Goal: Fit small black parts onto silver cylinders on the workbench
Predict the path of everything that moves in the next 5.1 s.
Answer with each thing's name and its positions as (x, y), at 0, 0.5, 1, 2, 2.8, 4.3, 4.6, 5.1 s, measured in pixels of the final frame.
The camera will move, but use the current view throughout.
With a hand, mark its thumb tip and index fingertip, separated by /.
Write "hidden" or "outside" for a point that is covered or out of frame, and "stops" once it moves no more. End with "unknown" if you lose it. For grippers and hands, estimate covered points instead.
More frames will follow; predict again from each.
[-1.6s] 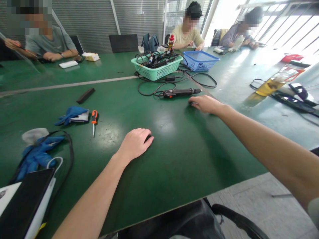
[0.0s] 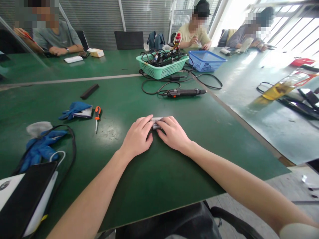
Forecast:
silver cylinder: (157, 127) (164, 128) (165, 130) (164, 131) (164, 132) (163, 133) (164, 135) (166, 147)
small black part: (150, 133) (152, 132) (153, 132) (153, 132) (152, 135) (152, 136) (152, 136) (152, 140)
left hand: (150, 134)/(156, 123) (153, 134)/(158, 122) (152, 135)/(158, 123) (152, 135)/(158, 124) (154, 136)/(154, 135) (154, 137)/(153, 138) (154, 137)/(153, 138) (155, 141)/(155, 141)
right hand: (159, 130)/(155, 125) (163, 131)/(157, 128) (161, 136)/(159, 131) (160, 136)/(157, 131) (160, 137)/(156, 132) (159, 138)/(156, 134) (160, 138)/(156, 134) (160, 141)/(156, 137)

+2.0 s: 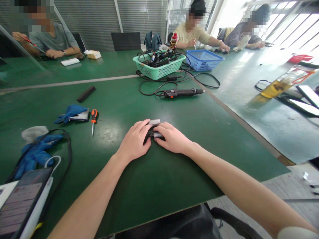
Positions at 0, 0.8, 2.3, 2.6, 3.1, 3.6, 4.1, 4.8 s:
silver cylinder: (158, 135) (158, 135) (157, 137) (157, 137) (158, 141) (158, 147) (156, 144) (152, 149)
small black part: (149, 135) (148, 137) (148, 139) (148, 139) (148, 143) (148, 148) (147, 146) (143, 151)
left hand: (148, 138)/(154, 127) (150, 139)/(150, 138) (150, 140)/(150, 140) (150, 140)/(150, 141) (151, 144)/(151, 143) (151, 151)/(151, 149) (149, 149)/(149, 148) (144, 153)/(145, 151)
right hand: (156, 139)/(153, 134) (156, 140)/(152, 135) (155, 141)/(152, 136) (156, 141)/(152, 137) (156, 144)/(152, 140) (156, 151)/(152, 147) (154, 149)/(150, 145) (149, 154)/(146, 147)

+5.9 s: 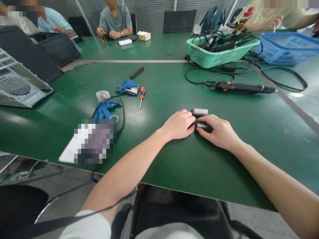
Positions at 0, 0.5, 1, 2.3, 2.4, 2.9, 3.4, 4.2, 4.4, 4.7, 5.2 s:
silver cylinder: (200, 112) (200, 112) (200, 112) (200, 112) (200, 112) (200, 112) (200, 112) (199, 111) (201, 120) stops
silver cylinder: (202, 125) (206, 123) (210, 122) (213, 122) (214, 122) (257, 121) (299, 119) (310, 120) stops
small black part: (192, 124) (195, 123) (195, 121) (198, 121) (198, 121) (196, 121) (196, 120) (195, 118) (197, 118) (198, 118) (200, 118)
left hand: (195, 126)/(191, 126) (196, 124)/(194, 125) (197, 123)/(195, 123) (201, 123)/(199, 124) (201, 123)/(199, 124) (204, 125)/(196, 123) (202, 123)/(197, 123) (196, 119)/(195, 118) (196, 120)/(199, 117) (198, 120)/(200, 118) (201, 120)/(202, 118)
right hand: (200, 129)/(197, 123) (203, 127)/(200, 122) (206, 126)/(203, 120) (210, 126)/(206, 120) (210, 126)/(206, 121) (219, 126)/(207, 122) (300, 122)/(285, 116) (202, 114)/(199, 106) (204, 122)/(202, 116) (207, 124)/(204, 117) (210, 123)/(205, 116)

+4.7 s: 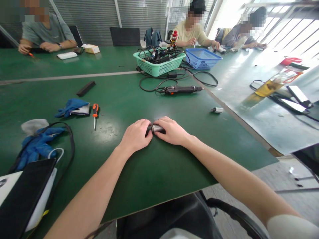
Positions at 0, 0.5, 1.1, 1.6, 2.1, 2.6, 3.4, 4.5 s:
right hand: (157, 132)/(153, 126) (158, 132)/(154, 126) (158, 132)/(154, 126) (158, 132)/(153, 126) (158, 132)/(153, 126) (158, 132)/(154, 126) (158, 132)/(152, 126) (166, 123)/(158, 121)

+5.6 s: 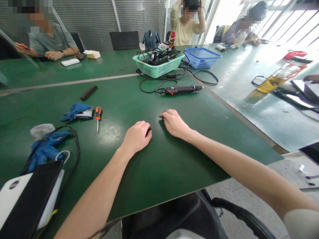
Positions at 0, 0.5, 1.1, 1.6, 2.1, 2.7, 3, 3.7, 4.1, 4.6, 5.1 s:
silver cylinder: hidden hidden (157, 119) (158, 119) (155, 115) (153, 111) (154, 114) stops
small black part: (148, 131) (146, 128) (151, 126) (151, 126) (151, 132) stops
left hand: (150, 131)/(150, 131) (146, 129)/(145, 131) (148, 126)/(153, 119) (150, 126)/(154, 119) (154, 129)/(152, 133) stops
right hand: (166, 119)/(160, 119) (152, 126)/(147, 122) (159, 131)/(153, 127) (161, 133)/(155, 130) (161, 133)/(155, 130) (156, 124)/(153, 114) (157, 125)/(152, 117) (160, 124)/(155, 119) (161, 135)/(156, 130) stops

